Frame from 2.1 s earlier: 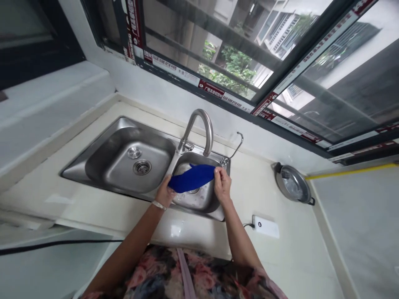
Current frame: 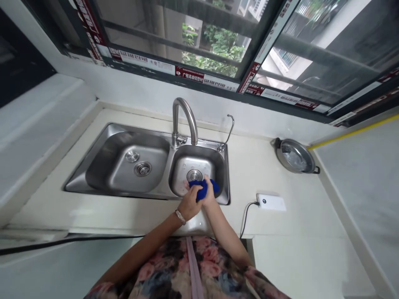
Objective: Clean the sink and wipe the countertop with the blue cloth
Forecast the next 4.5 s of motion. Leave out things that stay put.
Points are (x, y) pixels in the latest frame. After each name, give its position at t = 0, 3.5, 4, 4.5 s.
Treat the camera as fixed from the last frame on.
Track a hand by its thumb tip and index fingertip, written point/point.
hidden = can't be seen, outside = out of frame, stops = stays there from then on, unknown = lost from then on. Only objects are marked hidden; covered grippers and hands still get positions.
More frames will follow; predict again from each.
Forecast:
blue cloth: (203, 189) (142, 139) (142, 161) (141, 183)
left hand: (199, 201)/(204, 190) (142, 141)/(145, 144) (143, 141)/(145, 142) (122, 156)/(149, 144)
right hand: (204, 173)/(192, 179) (134, 158)/(141, 152) (133, 174)/(143, 169) (141, 185)/(130, 191)

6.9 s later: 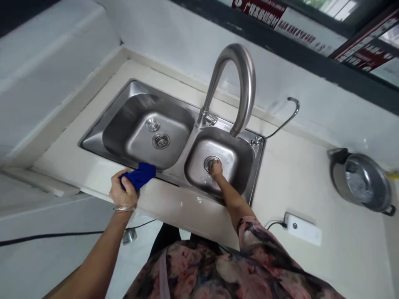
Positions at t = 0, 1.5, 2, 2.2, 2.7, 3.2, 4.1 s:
blue cloth: (140, 176) (149, 167) (149, 167) (150, 166) (149, 167) (150, 168) (173, 176)
round metal sink strainer: (212, 164) (227, 157) (228, 145) (228, 150) (212, 165) (212, 168) (211, 176)
left hand: (124, 179)/(125, 172) (140, 163)/(139, 160) (141, 163)/(139, 161) (140, 163)/(139, 161) (141, 163)/(138, 161) (141, 163)/(139, 161) (156, 160)/(164, 166)
right hand: (211, 167)/(211, 163) (227, 158)/(230, 158) (228, 145)/(230, 143) (227, 151)/(229, 149) (213, 168)/(212, 164) unknown

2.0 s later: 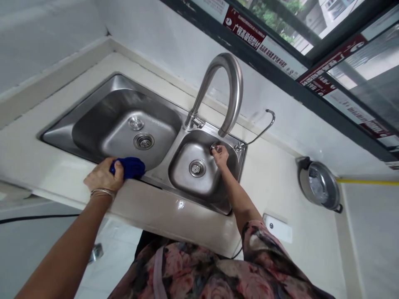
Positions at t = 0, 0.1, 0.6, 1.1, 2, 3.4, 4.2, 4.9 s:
blue cloth: (129, 168) (130, 167) (129, 168) (130, 169) (157, 176) (233, 213) (222, 193) (215, 184)
round metal sink strainer: (214, 149) (214, 154) (198, 169) (198, 171) (197, 177) (197, 177) hidden hidden
left hand: (120, 163)/(117, 161) (120, 163)/(118, 161) (120, 163)/(117, 160) (121, 163)/(118, 160) (140, 159)/(147, 166) unknown
right hand: (214, 150)/(216, 147) (213, 155)/(215, 153) (198, 172)/(198, 168) unknown

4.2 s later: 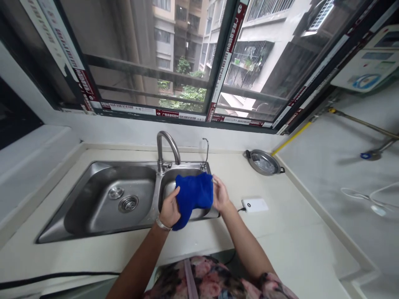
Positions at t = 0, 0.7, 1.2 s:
left hand: (181, 186)/(188, 182) (170, 185)/(166, 182) (174, 196)/(174, 184)
right hand: (211, 175)/(205, 183) (209, 176)/(212, 185) (210, 182)/(214, 186)

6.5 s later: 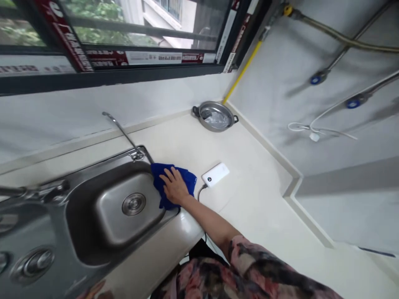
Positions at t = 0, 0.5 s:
blue cloth: (173, 184) (177, 144)
right hand: (163, 187)/(160, 176) (174, 141)/(173, 134)

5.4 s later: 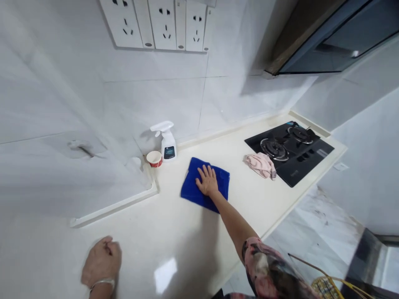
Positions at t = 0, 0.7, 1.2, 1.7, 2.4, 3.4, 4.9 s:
blue cloth: (205, 184) (205, 161) (187, 199) (185, 266) (148, 238) (70, 222) (127, 273)
left hand: (113, 241)/(111, 240) (111, 244)/(109, 247) (112, 243)/(114, 240) (111, 247)/(116, 240) outside outside (146, 285)/(140, 255)
right hand: (197, 179)/(199, 168) (197, 157)/(201, 149) (178, 199)/(175, 185) (179, 266)/(168, 249) (129, 236)/(137, 215) (52, 222)/(65, 200) (230, 250)/(224, 237)

